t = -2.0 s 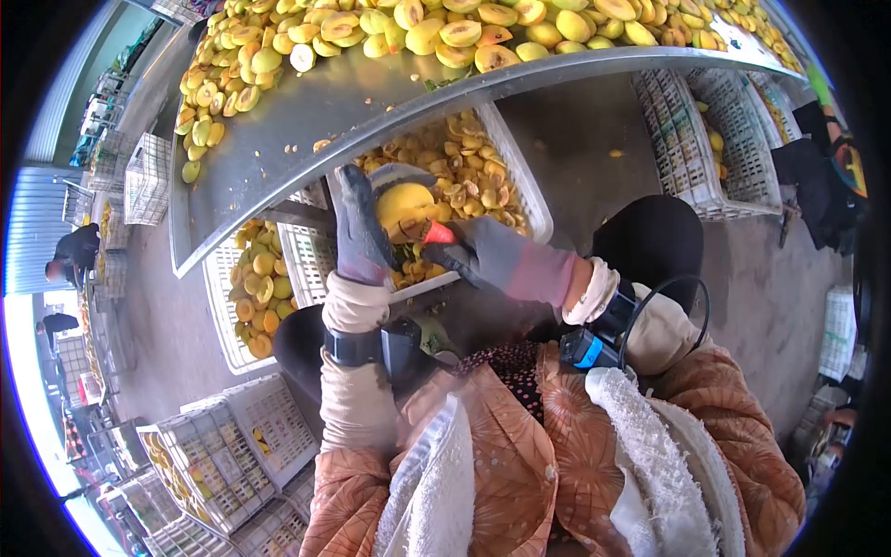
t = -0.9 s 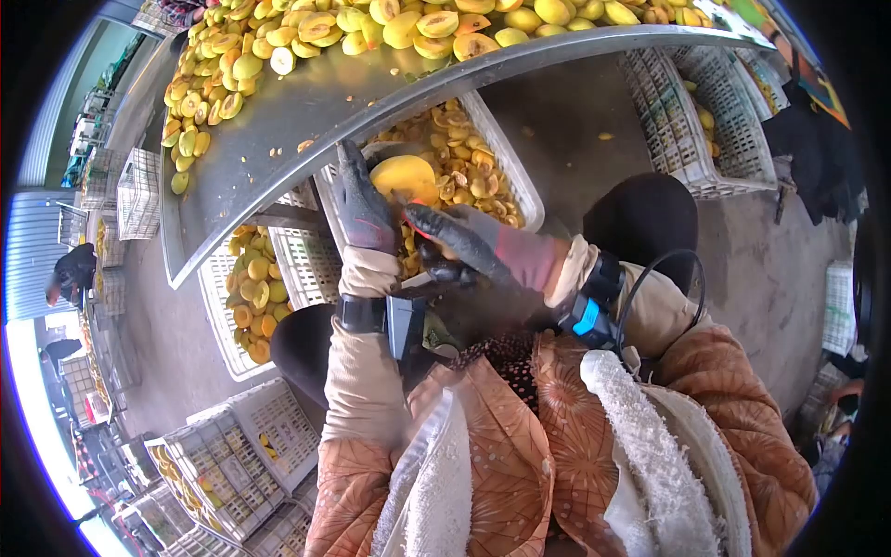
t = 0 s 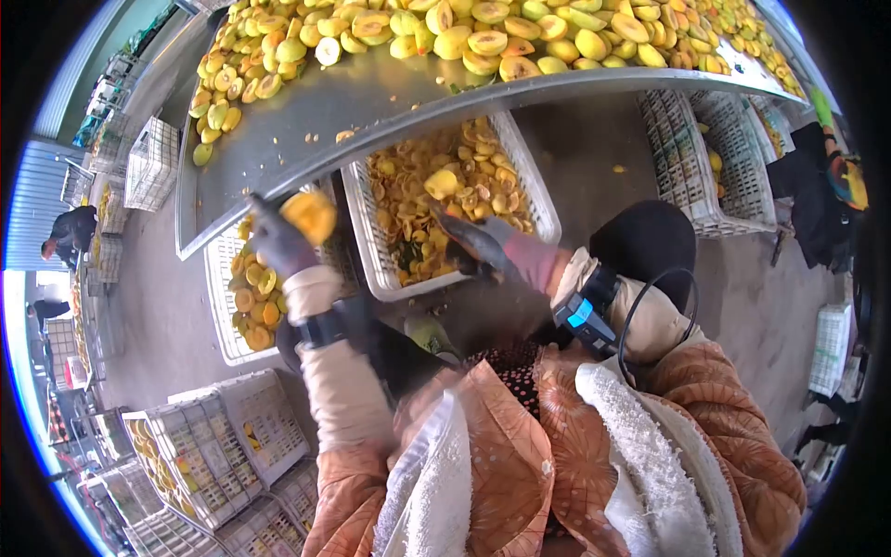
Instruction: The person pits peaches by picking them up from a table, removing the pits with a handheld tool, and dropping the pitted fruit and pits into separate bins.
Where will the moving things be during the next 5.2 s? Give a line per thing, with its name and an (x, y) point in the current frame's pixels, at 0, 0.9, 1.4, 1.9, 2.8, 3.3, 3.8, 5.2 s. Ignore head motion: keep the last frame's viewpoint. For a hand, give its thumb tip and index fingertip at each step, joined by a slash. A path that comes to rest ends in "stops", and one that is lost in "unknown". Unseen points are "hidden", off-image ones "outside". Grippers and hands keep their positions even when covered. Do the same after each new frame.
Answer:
red-collared pitting tool: (443, 217) (480, 162) (453, 191) (473, 187) (454, 222) (451, 188) (467, 177) (462, 220)
yellow peach half: hidden (384, 83) (412, 167) (447, 169) (436, 181) hidden hidden hidden
yellow peach half: hidden hidden hidden hidden hidden hidden (331, 63) (450, 187)
left hand: (264, 196)/(274, 198) (382, 77)/(388, 68) (347, 148)/(386, 135) (392, 145)/(433, 138) (387, 146)/(431, 155) (284, 91)/(269, 82) (342, 60)/(317, 62) (403, 149)/(437, 150)
right hand: (443, 218)/(450, 258) (470, 175)/(474, 188) (448, 208)/(452, 211) (466, 253)/(454, 188) (467, 207)/(470, 253) (450, 191)/(447, 227) (463, 182)/(459, 207) (466, 240)/(451, 237)

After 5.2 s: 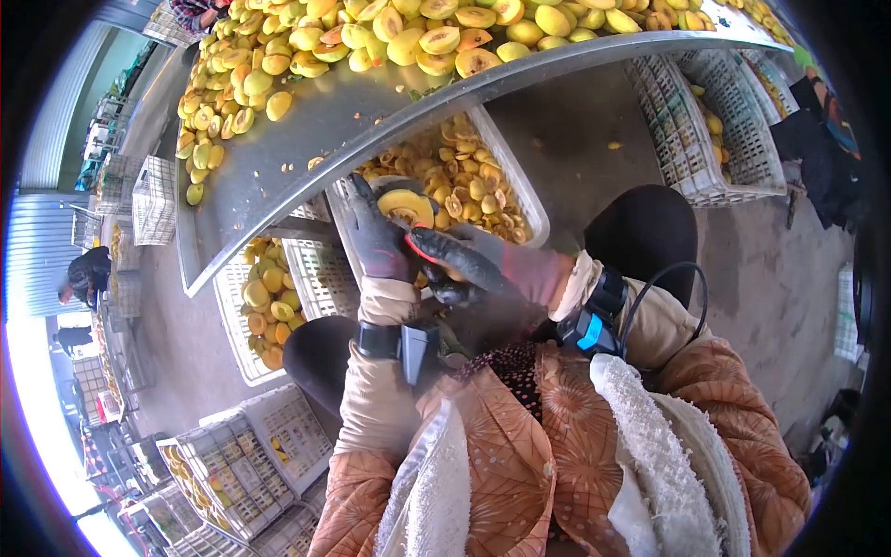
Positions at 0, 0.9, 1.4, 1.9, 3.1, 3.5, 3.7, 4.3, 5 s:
red-collared pitting tool: (418, 244) (413, 209) (425, 199) (419, 218) (404, 251) (429, 219) (436, 215) (445, 185) (408, 224)
yellow peach half: (278, 106) (278, 106) (286, 125) (365, 196) (395, 218) (314, 232) hidden hidden hidden
yellow peach half: hidden hidden hidden hidden hidden hidden hidden (346, 44) (375, 208)
left hand: (348, 182)/(389, 172) (215, 203)/(194, 203) (292, 118)/(274, 108) (340, 185)/(347, 169) (333, 195)/(369, 186) (243, 228)/(304, 201) (220, 222)/(196, 236) (350, 52)/(350, 48) (347, 200)/(358, 182)
right hand: (420, 265)/(412, 260) (417, 200)/(419, 236) (422, 198)/(428, 238) (409, 236)/(419, 244) (401, 246)/(381, 252) (435, 215)/(429, 249) (422, 226)/(457, 236) (437, 198)/(455, 199) (402, 241)/(413, 245)

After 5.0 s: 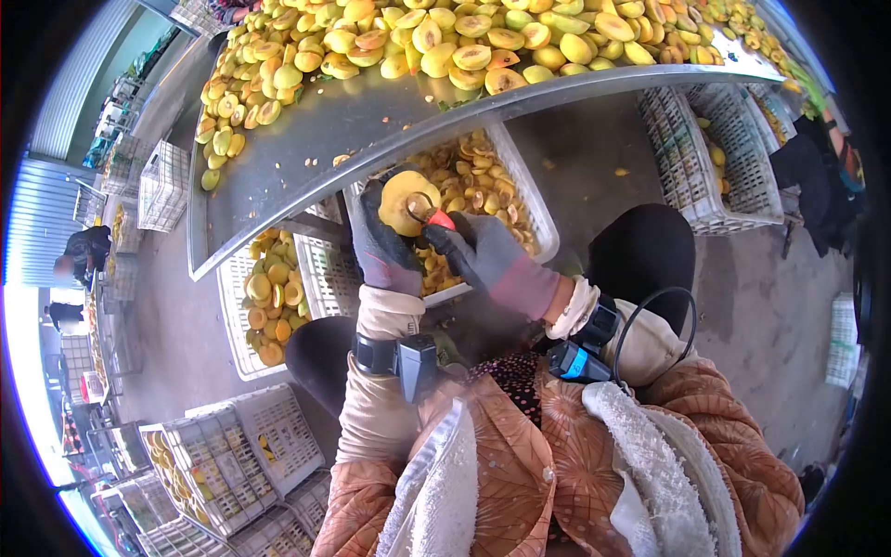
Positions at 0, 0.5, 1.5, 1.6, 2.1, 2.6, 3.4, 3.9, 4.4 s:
red-collared pitting tool: (439, 220) (447, 226) (428, 252) (427, 253) (416, 266) (459, 207) (452, 202) (450, 213) (447, 216)
yellow peach half: (408, 202) (421, 203) (417, 214) (417, 214) (380, 226) hidden hidden hidden hidden
yellow peach half: hidden hidden hidden hidden hidden hidden (387, 161) (426, 194) (431, 191)
left hand: (383, 191)/(393, 177) (371, 185)/(372, 175) (362, 189)/(411, 190) (366, 190)/(400, 186) (322, 212)/(350, 198) (300, 94)/(287, 98) (359, 137)/(391, 134) (422, 184)/(424, 173) (387, 165)/(413, 162)
right hand: (432, 234)/(440, 241) (439, 240)/(436, 242) (436, 249)/(415, 269) (433, 238)/(427, 279) (420, 243)/(426, 282) (458, 222)/(471, 219) (448, 219)/(457, 216) (442, 227)/(453, 217) (442, 226)/(452, 226)

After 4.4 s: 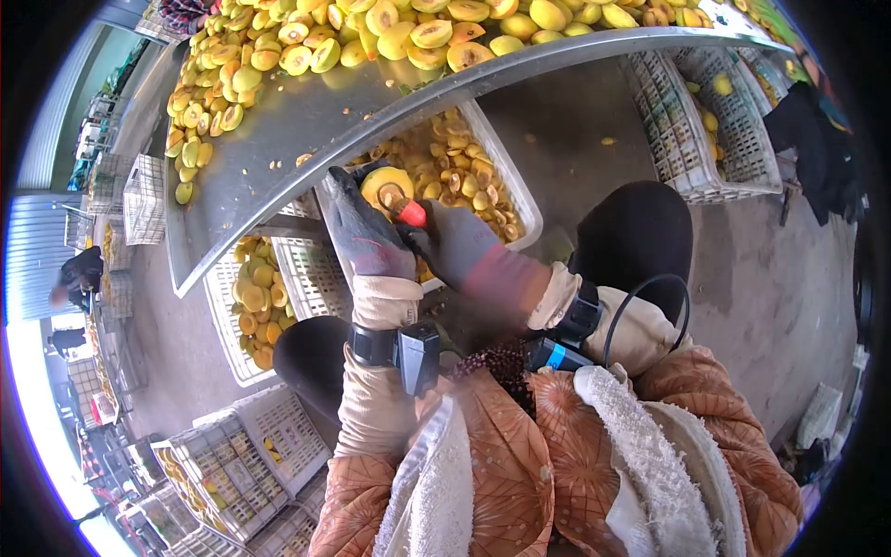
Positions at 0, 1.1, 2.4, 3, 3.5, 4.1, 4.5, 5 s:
red-collared pitting tool: (411, 213) (407, 220) (404, 223) (412, 227) (409, 246) (442, 210) (426, 170) (432, 157)
yellow peach half: (387, 191) (374, 209) (377, 212) (392, 212) (400, 222) hidden hidden hidden
yellow peach half: hidden hidden hidden hidden hidden hidden (326, 57) (333, 136)
left hand: (335, 170)/(365, 161) (322, 201)/(364, 188) (330, 195)/(363, 182) (345, 195)/(380, 182) (347, 188)/(395, 196) (204, 216)/(189, 223) (330, 57)/(313, 68) (304, 124)/(335, 118)
right hand: (404, 225)/(418, 222) (404, 240)/(425, 229) (400, 250)/(409, 250) (402, 249)/(419, 273) (406, 252)/(424, 285) (435, 227)/(469, 220) (423, 184)/(442, 168) (416, 180)/(423, 161)

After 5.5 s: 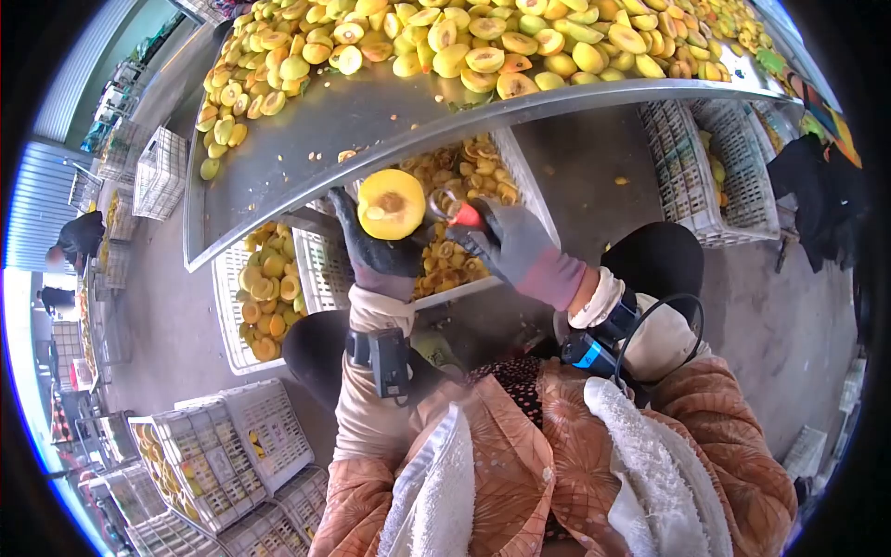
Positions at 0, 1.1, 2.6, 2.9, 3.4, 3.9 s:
red-collared pitting tool: (465, 216) (456, 220) (442, 257) (446, 231) (458, 199) (468, 186)
yellow peach half: (391, 203) (433, 207) (431, 222) (295, 241) hidden hidden
yellow peach half: (406, 64) (406, 64) (406, 64) (406, 64) (410, 62) (401, 130)
left hand: (393, 199)/(401, 178) (402, 179)/(431, 176) (371, 194)/(416, 185) (292, 246)/(320, 222) (408, 72)/(404, 52) (359, 114)/(404, 101)
right hand: (452, 233)/(468, 222) (455, 242)/(470, 220) (440, 270)/(437, 287) (437, 251)/(445, 273) (445, 214)/(452, 223) (458, 203)/(459, 195)

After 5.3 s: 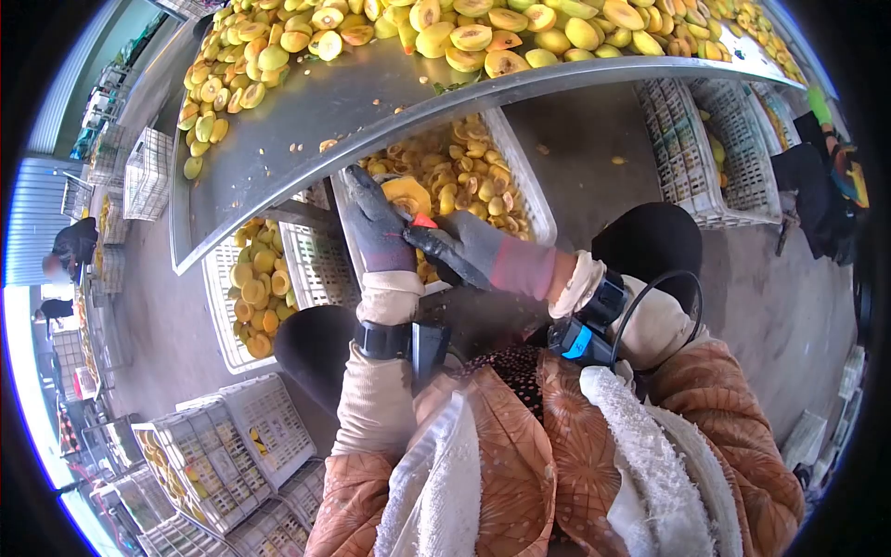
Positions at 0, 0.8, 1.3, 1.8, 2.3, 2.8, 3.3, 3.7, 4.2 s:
red-collared pitting tool: (423, 223) (421, 219) (609, 77) (602, 61) (530, 66) (546, 64) (540, 70) (481, 139) (458, 192)
yellow peach half: (405, 198) (516, 191) (498, 204) (484, 213) hidden hidden hidden hidden hidden
yellow peach half: hidden hidden hidden hidden hidden (210, 126) (269, 97) (352, 158) (425, 176)
left hand: (354, 172)/(385, 171) (381, 191)/(410, 198) (505, 225)/(500, 206) (488, 206)/(482, 201) (360, 224)/(360, 223) (220, 123)/(213, 127) (278, 102)/(268, 89) (339, 147)/(351, 120) (363, 153)/(397, 138)
right hand: (409, 239)/(430, 262) (415, 224)/(432, 251) (616, 44)/(598, 78) (594, 64)/(586, 80) (523, 68)/(521, 100) (539, 67)/(535, 88) (529, 77)/(527, 93) (467, 154)/(472, 151) (457, 209)/(468, 195)

